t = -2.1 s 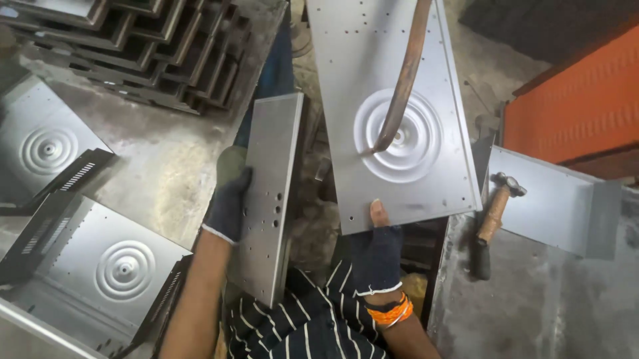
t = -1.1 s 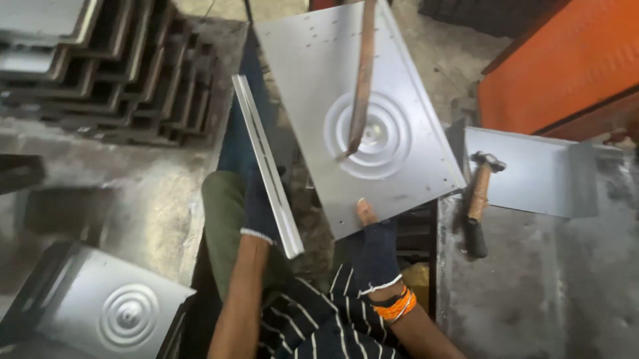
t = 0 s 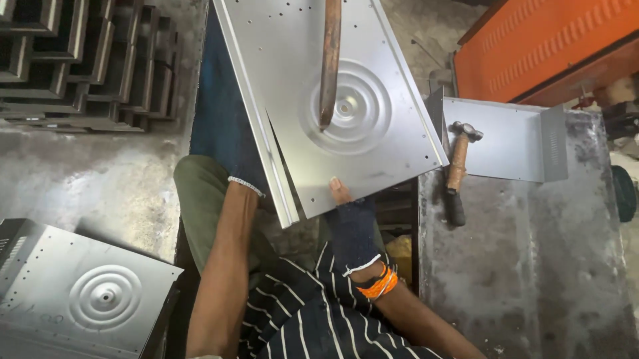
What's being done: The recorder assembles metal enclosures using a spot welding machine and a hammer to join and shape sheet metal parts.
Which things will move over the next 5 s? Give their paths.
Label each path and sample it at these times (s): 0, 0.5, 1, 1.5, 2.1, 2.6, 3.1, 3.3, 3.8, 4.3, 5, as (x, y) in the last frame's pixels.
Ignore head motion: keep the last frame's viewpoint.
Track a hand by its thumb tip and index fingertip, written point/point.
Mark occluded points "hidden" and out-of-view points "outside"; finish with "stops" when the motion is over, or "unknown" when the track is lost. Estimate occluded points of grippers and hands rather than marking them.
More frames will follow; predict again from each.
metal chassis panel with embossed rings: (334, 95) (336, 94) (341, 90) (348, 85) (369, 38) (369, 39) (374, 41) (370, 40) (374, 42) (345, 72) (298, 74)
flanged metal side panel: (254, 115) (260, 112) (265, 105) (274, 85) (293, 41) (295, 35) (297, 42) (294, 42) (299, 42) (274, 95) (282, 148)
left hand: (250, 122)/(274, 124) (253, 115)/(276, 108) (294, 145)/(291, 124) (298, 124)/(293, 90) (309, 71)/(294, 26) (310, 67)/(293, 26) (311, 70)/(292, 25) (308, 68)/(291, 26) (317, 72)/(297, 31) (316, 135)/(320, 118) (170, 111)/(148, 90)
right hand: (338, 207)/(330, 183) (333, 198)/(330, 181) (401, 187)/(373, 165) (466, 152)/(426, 128) (441, 88)/(426, 79) (448, 85)/(429, 81) (431, 92)/(425, 82) (450, 84)/(430, 78) (437, 89)/(430, 81) (469, 87)/(447, 77) (390, 116)/(380, 95)

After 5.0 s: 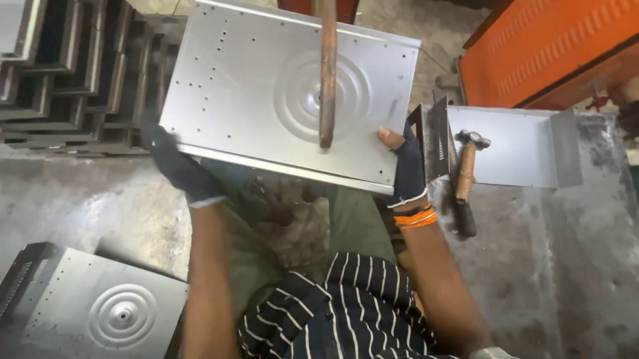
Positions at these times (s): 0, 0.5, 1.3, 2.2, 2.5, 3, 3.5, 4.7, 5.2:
metal chassis panel with embossed rings: (292, 95) (369, 82) (405, 84) (423, 77) (424, 85) (375, 86) (343, 82) (264, 81) (279, 84)
flanged metal side panel: (280, 168) (371, 163) (406, 161) (427, 156) (428, 162) (380, 165) (347, 162) (263, 158) (273, 162)
left hand: (170, 137)/(148, 118) (272, 123)/(258, 92) (307, 126)/(291, 96) (358, 167)/(307, 103) (361, 171)/(311, 119) (318, 175)/(278, 120) (281, 168)/(239, 120) (207, 169)/(170, 126) (147, 154)/(159, 117)
right hand: (385, 132)/(375, 110) (471, 110)/(455, 106) (507, 107)/(493, 110) (524, 99)/(514, 87) (523, 102)/(508, 96) (486, 94)/(465, 93) (442, 94)/(420, 88) (361, 105)/(353, 87) (378, 107)/(370, 89)

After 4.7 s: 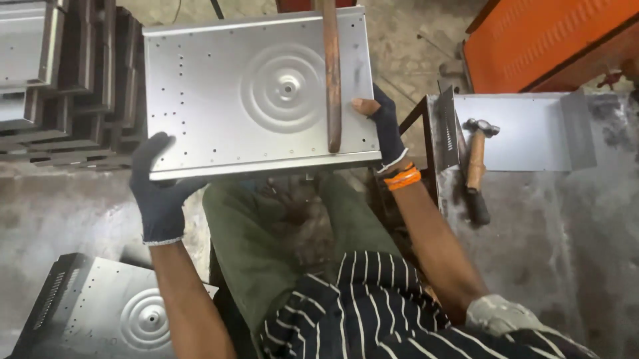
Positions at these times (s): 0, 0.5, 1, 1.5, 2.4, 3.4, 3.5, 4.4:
metal chassis panel with embossed rings: (260, 92) (275, 93) (371, 107) (362, 130) (377, 146) (389, 149) (390, 149) (381, 116)
flanged metal side panel: (265, 168) (275, 171) (350, 174) (288, 160) (313, 157) (322, 161) (323, 162) (318, 125)
left hand: (210, 184)/(171, 144) (149, 174)/(159, 136) (270, 136)/(273, 129) (287, 137)/(272, 124) (304, 108)/(308, 113) (315, 115)/(318, 120) (315, 116)/(319, 119) (306, 78)/(310, 83)
right hand: (359, 106)/(351, 89) (377, 107)/(367, 90) (437, 134)/(422, 127) (369, 167)/(377, 155) (352, 111)/(371, 122) (359, 112)/(389, 127) (360, 113)/(392, 129) (351, 79)/(375, 92)

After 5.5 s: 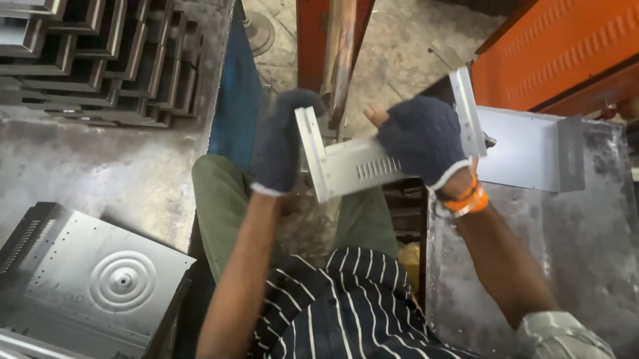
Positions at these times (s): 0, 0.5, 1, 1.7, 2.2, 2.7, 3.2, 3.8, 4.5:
metal chassis panel with embossed rings: (389, 160) (347, 132) (258, 149) (269, 110) (276, 109) (283, 114) (289, 76) (281, 92) (353, 205)
flanged metal side panel: (313, 152) (347, 186) (336, 165) (342, 128) (347, 124) (355, 129) (361, 92) (354, 113) (440, 204)
left hand: (287, 102)/(303, 103) (218, 181)/(222, 177) (313, 112)/(284, 132) (309, 78)/(286, 97) (311, 78)/(288, 95) (316, 92)/(299, 107) (325, 54)/(305, 68) (328, 68)/(307, 80) (366, 147)/(342, 192)
right hand: (371, 109)/(395, 142) (469, 157)/(434, 158) (369, 113)/(348, 110) (361, 80)/(347, 89) (362, 78)/(350, 90) (368, 88)/(359, 101) (372, 52)/(367, 74) (370, 72)/(363, 88) (432, 152)/(398, 165)

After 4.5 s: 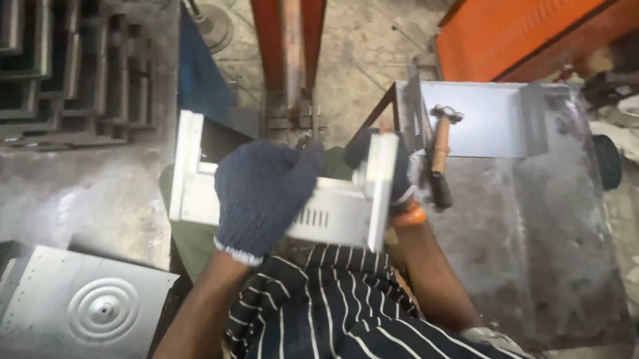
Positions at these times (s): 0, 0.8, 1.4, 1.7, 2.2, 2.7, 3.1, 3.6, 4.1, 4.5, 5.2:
metal chassis panel with embossed rings: (290, 207) (587, 214) (586, 223) (556, 216) stops
flanged metal side panel: (379, 191) (523, 225) (523, 229) (511, 227) stops
metal chassis panel with embossed rings: (88, 304) (88, 304) (88, 304) (88, 304) (70, 325) (50, 316) (88, 323) (133, 227) (392, 18) (391, 83) (336, 96)
left hand: (314, 141)/(298, 190) (474, 210)/(478, 204) (425, 185)/(427, 184) (338, 194)/(336, 189) outside (71, 349)/outside outside (29, 260)/outside (362, 164)/(354, 142) (361, 172)/(361, 160) (272, 165)/(277, 165)
right hand: (388, 135)/(358, 153) (573, 211)/(573, 235) (509, 191)/(522, 193) (354, 194)/(354, 186) (206, 315)/(205, 305) (202, 301)/(201, 291) (142, 322)/(69, 297) (208, 284)/(203, 221) (401, 146)/(386, 127) (377, 170)/(356, 160) (309, 198)/(304, 190)

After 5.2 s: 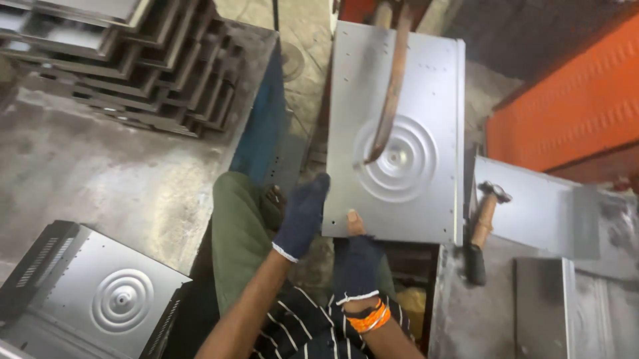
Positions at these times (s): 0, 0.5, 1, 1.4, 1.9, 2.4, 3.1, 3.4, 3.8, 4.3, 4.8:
metal chassis panel with embossed rings: (397, 138) (384, 126) (384, 131) (384, 131) (393, 132) (393, 127) (394, 122) (391, 124) (384, 128) stops
flanged metal side panel: (85, 10) outside (123, 52) (143, 100) (226, 169) (253, 193) (286, 156) (293, 158) (294, 155) (310, 138) (310, 140)
left hand: (325, 183)/(327, 184) (136, 42)/(106, 10) (217, 100)/(225, 95) (160, 102)/(118, 89) (212, 175)/(205, 171) (242, 127)/(244, 144) (286, 167)/(295, 154) (291, 166)/(309, 164) (292, 167)/(304, 180) (290, 137)/(315, 151) (294, 142)/(315, 151)
right hand: (350, 222)/(346, 214) (363, 244)/(350, 237) (356, 208)/(344, 198) (354, 207)/(345, 196) (360, 209)/(356, 198) (366, 207)/(369, 192) (363, 206)/(375, 190) (363, 206)/(372, 194) (366, 210)/(363, 202) (369, 207)/(372, 197) (372, 205)/(373, 195)

